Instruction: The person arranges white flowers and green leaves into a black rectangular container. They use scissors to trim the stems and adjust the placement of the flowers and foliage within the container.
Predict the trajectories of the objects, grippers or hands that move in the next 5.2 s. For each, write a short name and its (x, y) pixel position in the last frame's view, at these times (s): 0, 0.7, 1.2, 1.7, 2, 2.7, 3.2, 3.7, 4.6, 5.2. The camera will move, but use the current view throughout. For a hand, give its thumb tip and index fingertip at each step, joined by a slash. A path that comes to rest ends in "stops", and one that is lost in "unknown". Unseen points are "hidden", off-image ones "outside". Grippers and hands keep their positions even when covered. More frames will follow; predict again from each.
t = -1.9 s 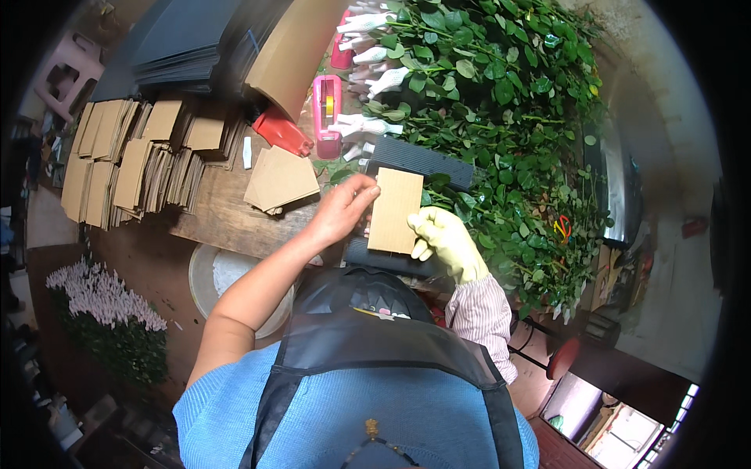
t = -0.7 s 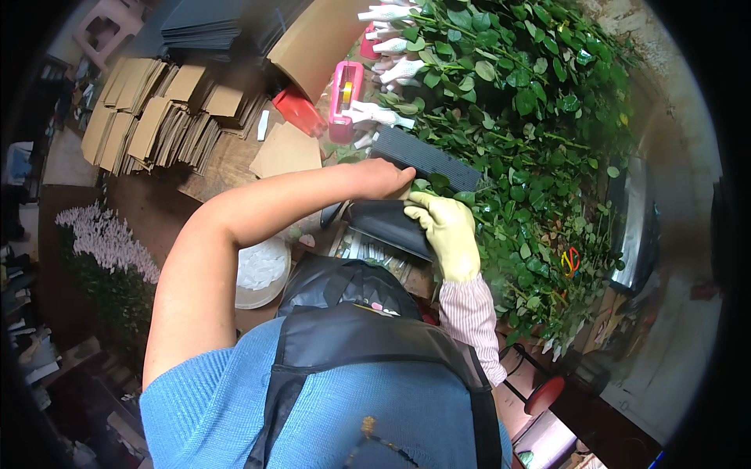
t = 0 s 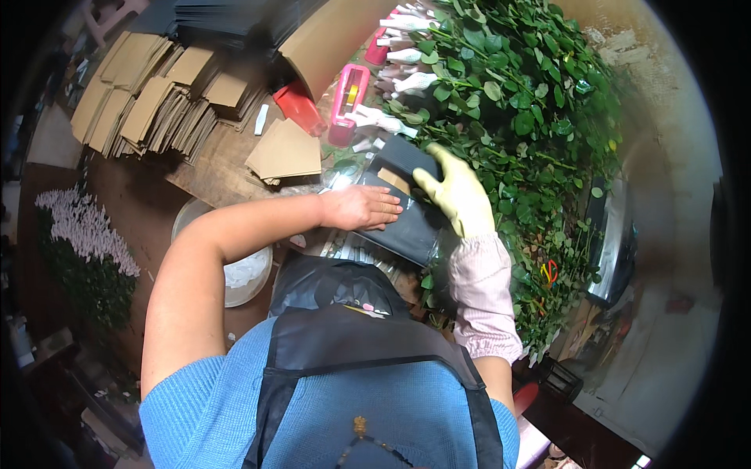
flower bunch in black corrugated wrapper: (401, 205) (393, 202) (387, 202) (388, 204) (390, 207) (390, 204) (389, 205) (393, 203) (391, 207) (415, 214)
black and silver plier stapler: (341, 177) (341, 177) (336, 194) (338, 195) (348, 193) (343, 188) hidden hidden hidden (373, 233)
left hand: (380, 227)/(394, 216) (359, 205)/(351, 205) (331, 212)/(324, 189) (320, 216)/(317, 186) (319, 212)/(330, 194) (310, 208)/(318, 187) (324, 211)/(322, 204) (332, 201)/(330, 197) (358, 154)/(354, 152) (374, 266)/(369, 194)
right hand: (422, 169)/(429, 150) (404, 214)/(396, 196) (404, 225)/(394, 199) (405, 230)/(396, 200) (406, 231)/(398, 201) (409, 226)/(399, 198) (411, 226)/(404, 200) (411, 226)/(400, 199) (405, 230)/(399, 202) (352, 270)/(386, 199)

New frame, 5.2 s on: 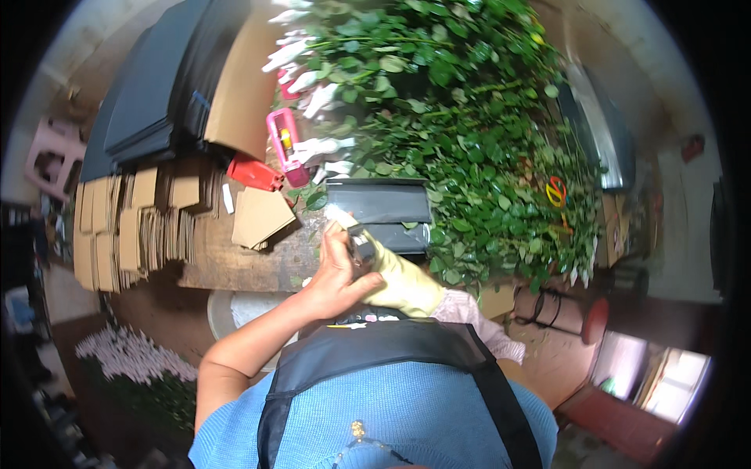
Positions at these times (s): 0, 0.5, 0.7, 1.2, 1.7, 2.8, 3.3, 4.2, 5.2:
black and silver plier stapler: (361, 247) (477, 215) (439, 240) (430, 239) (306, 216) (290, 248) stops
left hand: (376, 276)/(340, 216) (389, 248)/(397, 197) (387, 247)/(396, 204) (391, 244)/(402, 206) (321, 234)/(300, 196) (293, 160)/(287, 172) (282, 180)/(277, 188) (358, 232)/(336, 239) (270, 215)/(280, 213)
right hand: (353, 290)/(349, 215) (446, 227)/(457, 206) (442, 268)/(449, 253) (434, 261)/(445, 250) (395, 226)/(403, 196) (427, 250)/(428, 222) (415, 248)/(412, 222) (417, 242)/(416, 213) (276, 218)/(270, 217)

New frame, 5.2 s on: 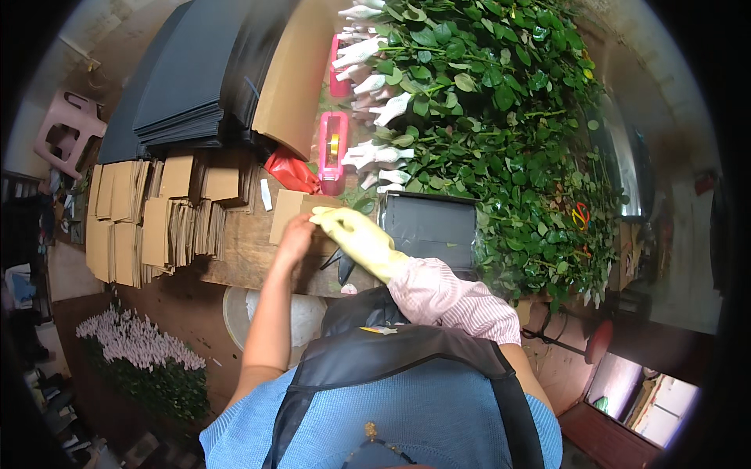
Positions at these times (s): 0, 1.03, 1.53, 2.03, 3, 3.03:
flower bunch in black corrugated wrapper: (428, 231) (428, 231) (429, 228) (421, 234) (470, 240) (479, 247)
left hand: (312, 217)/(322, 215) (477, 185)/(480, 176) (473, 187)/(490, 166) (344, 240)/(344, 261) (396, 195)/(441, 212) (395, 195)/(446, 214)
right hand: (328, 224)/(320, 222) (502, 267)/(484, 264) (445, 273)/(430, 275) (450, 294)/(441, 283) (508, 308)/(531, 289) (534, 314)/(564, 295)

